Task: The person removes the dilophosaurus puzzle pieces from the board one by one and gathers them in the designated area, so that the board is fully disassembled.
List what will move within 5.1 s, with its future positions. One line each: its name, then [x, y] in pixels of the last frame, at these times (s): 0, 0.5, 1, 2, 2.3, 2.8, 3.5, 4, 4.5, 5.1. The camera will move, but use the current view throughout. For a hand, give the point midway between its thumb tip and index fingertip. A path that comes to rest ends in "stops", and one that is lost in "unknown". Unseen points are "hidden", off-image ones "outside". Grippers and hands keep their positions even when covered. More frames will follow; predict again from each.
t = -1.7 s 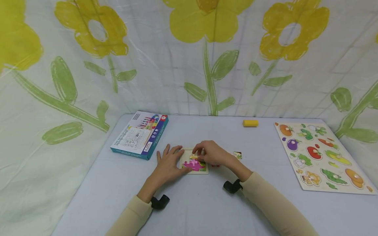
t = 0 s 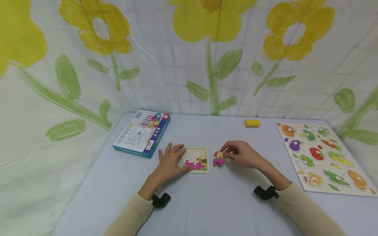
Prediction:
pink and yellow center puzzle piece: [220, 159] [228, 163] stops
yellow and green edge puzzle piece: [203, 159] [203, 159] [203, 159] [203, 159] [203, 159] [202, 160] [202, 159] [202, 160] [207, 158] [231, 158]
right hand: [220, 155] [229, 160] [227, 160] [227, 159] [217, 159] [202, 161] [202, 159] [202, 157] [209, 155] [232, 158]

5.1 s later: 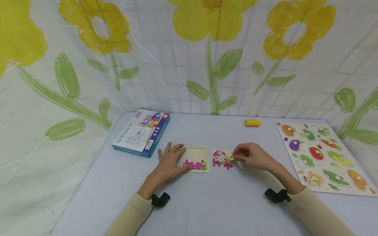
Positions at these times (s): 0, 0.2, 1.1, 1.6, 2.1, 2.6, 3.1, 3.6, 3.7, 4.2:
yellow and green edge puzzle piece: [230, 158] [237, 161] stops
right hand: [231, 158] [238, 161] [239, 162] [240, 161] [221, 161] [195, 162] [186, 164] [187, 164] stops

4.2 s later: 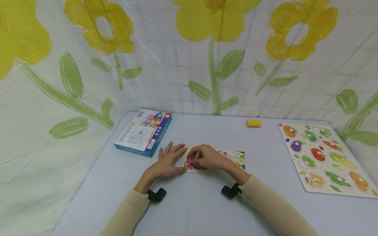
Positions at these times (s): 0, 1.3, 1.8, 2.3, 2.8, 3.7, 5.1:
pink corner puzzle piece with green trim: [189, 163] [219, 172] stops
right hand: [187, 161] [218, 170] [218, 172] [218, 171] [217, 171] [200, 165] [198, 166]

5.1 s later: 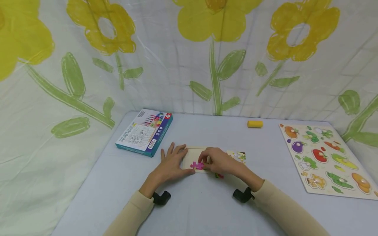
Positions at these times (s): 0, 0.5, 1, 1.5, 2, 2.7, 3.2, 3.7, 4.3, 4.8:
mostly pink edge puzzle piece: [198, 166] [197, 166] [198, 163] [214, 166] [231, 173] [230, 175] stops
right hand: [198, 166] [197, 164] [199, 162] [214, 164] [232, 173] [232, 174] [232, 174] [229, 171] [206, 165] [203, 167]

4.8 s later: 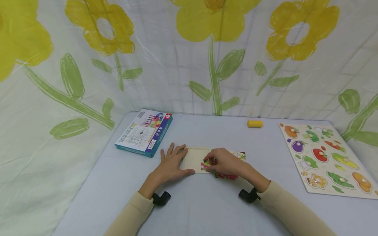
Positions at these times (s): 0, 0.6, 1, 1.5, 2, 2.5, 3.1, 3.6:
green corner puzzle piece with pink patch: [205, 167] [205, 166] [205, 165] [216, 164] [240, 172] [243, 176] stops
right hand: [203, 167] [202, 165] [202, 164] [215, 161] [237, 171] [241, 174] stops

